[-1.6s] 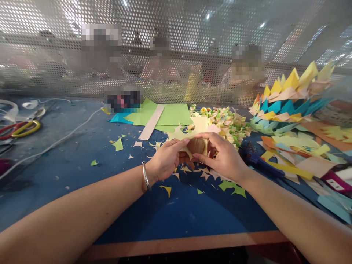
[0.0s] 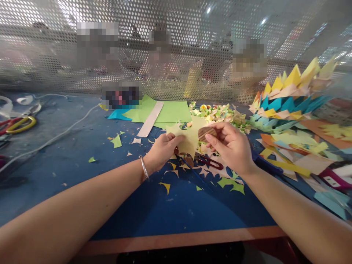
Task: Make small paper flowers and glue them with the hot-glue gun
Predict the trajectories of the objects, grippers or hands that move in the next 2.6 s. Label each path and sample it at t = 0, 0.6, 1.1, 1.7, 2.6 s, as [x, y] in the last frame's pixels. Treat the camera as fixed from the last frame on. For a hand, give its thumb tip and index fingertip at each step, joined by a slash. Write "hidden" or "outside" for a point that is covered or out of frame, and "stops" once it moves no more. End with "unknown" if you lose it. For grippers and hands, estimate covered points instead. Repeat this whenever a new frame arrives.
round brown cardboard template: [207, 134] [199, 139] [193, 141] [192, 144] [193, 145]
left hand: [187, 137]/[181, 144] [195, 140]/[195, 150] [193, 139]/[185, 146] [198, 142]/[192, 147] [199, 147]/[188, 145]
right hand: [206, 137]/[207, 131] [198, 145]/[194, 132] [195, 149]/[192, 132] [194, 152]/[189, 136] [196, 147]/[205, 148]

